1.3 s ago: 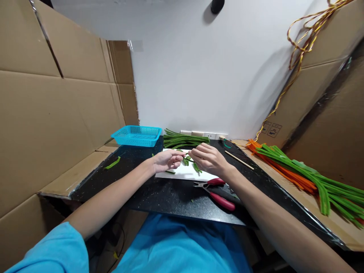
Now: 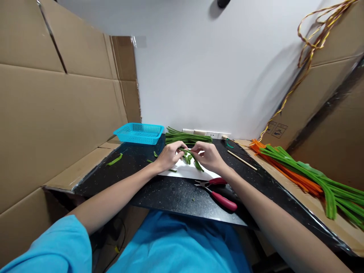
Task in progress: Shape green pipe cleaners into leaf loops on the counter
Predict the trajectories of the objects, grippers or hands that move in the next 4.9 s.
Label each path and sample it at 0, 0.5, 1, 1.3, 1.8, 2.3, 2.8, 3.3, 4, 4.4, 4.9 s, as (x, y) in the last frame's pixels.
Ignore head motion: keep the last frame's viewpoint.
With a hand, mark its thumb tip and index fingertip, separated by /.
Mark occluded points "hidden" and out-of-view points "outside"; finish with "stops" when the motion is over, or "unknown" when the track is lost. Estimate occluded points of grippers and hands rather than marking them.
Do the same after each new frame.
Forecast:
left hand: (183, 151)/(187, 151) (181, 151)/(184, 151) (182, 150)/(184, 150) (185, 151)/(187, 151) (186, 150)/(185, 151) (186, 150)/(186, 149) (184, 147)/(186, 148) (184, 147)/(187, 149) (186, 149)/(188, 149) (182, 149)/(188, 151) (188, 156)/(185, 160)
right hand: (190, 151)/(193, 154) (191, 152)/(189, 153) (193, 151)/(188, 153) (192, 152)/(188, 152) (192, 153)/(189, 153) (189, 149)/(187, 150) (193, 145)/(189, 148) (191, 150)/(188, 151) (189, 149)/(190, 151) (189, 151)/(190, 153) (191, 153)/(190, 155)

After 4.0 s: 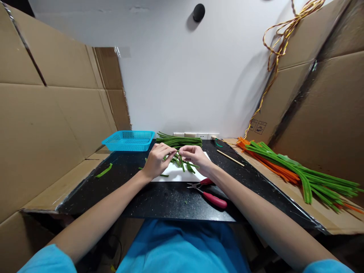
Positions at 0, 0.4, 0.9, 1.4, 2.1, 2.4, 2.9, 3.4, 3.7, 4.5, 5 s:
left hand: (175, 153)/(177, 153) (172, 153)/(178, 155) (178, 160)/(176, 163) (177, 165)/(173, 163) (175, 152)/(177, 152) (177, 155)/(180, 156) (178, 154)/(180, 157) (183, 157)/(179, 163) (182, 155)/(180, 162) (181, 161)/(179, 160) (182, 153)/(180, 155)
right hand: (178, 153)/(179, 154) (177, 155)/(180, 157) (181, 156)/(180, 158) (183, 155)/(177, 155) (178, 153)/(179, 154) (178, 154)/(179, 153) (179, 153)/(180, 154) (176, 154)/(180, 157) (179, 150)/(182, 155) (181, 146)/(180, 151) (184, 143)/(186, 150)

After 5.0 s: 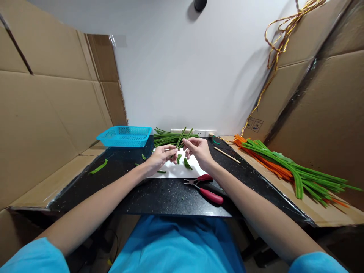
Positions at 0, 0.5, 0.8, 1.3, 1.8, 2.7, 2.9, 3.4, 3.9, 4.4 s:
right hand: (182, 139)/(184, 146) (179, 143)/(181, 147) (177, 145)/(181, 148) (179, 146)/(183, 147) (177, 150)/(177, 145) (179, 155)/(175, 152) (179, 153)/(177, 142) (179, 153)/(174, 151) (176, 151)/(174, 152) (177, 149)/(175, 150)

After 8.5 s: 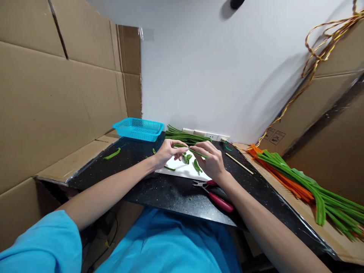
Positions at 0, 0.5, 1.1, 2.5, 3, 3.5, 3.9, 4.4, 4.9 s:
left hand: (191, 150)/(189, 149) (189, 151)/(187, 149) (190, 148)/(188, 148) (193, 147)/(189, 147) (191, 144)/(189, 147) (193, 146)/(190, 147) (193, 153)/(189, 154) (190, 160)/(189, 162) (192, 148)/(188, 147)
right hand: (195, 151)/(188, 149) (187, 150)/(189, 153) (188, 147)/(189, 152) (192, 144)/(191, 149) (193, 143)/(193, 146) (191, 144)/(194, 151) (191, 148)/(189, 151) (187, 153)/(186, 154) (195, 142)/(198, 149)

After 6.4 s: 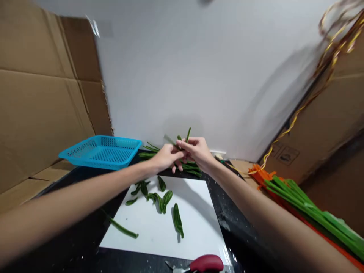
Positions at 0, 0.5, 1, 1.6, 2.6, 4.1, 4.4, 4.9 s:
dark green pipe cleaner: (179, 143) (162, 129) (145, 158) (168, 192) (166, 192) (164, 194) (164, 191) (160, 194)
left hand: (192, 150)/(186, 157) (168, 136)/(166, 143) (148, 160)/(146, 176) (172, 196)/(165, 211) (170, 206)/(165, 207) (166, 197)/(162, 194) (168, 200)/(162, 198) (168, 206)/(162, 204)
right hand: (177, 139)/(181, 146) (164, 129)/(165, 140) (143, 158)/(145, 167) (165, 195)/(168, 202) (162, 205)/(168, 205) (161, 204)/(162, 208) (160, 203)/(165, 202) (163, 201)/(166, 195)

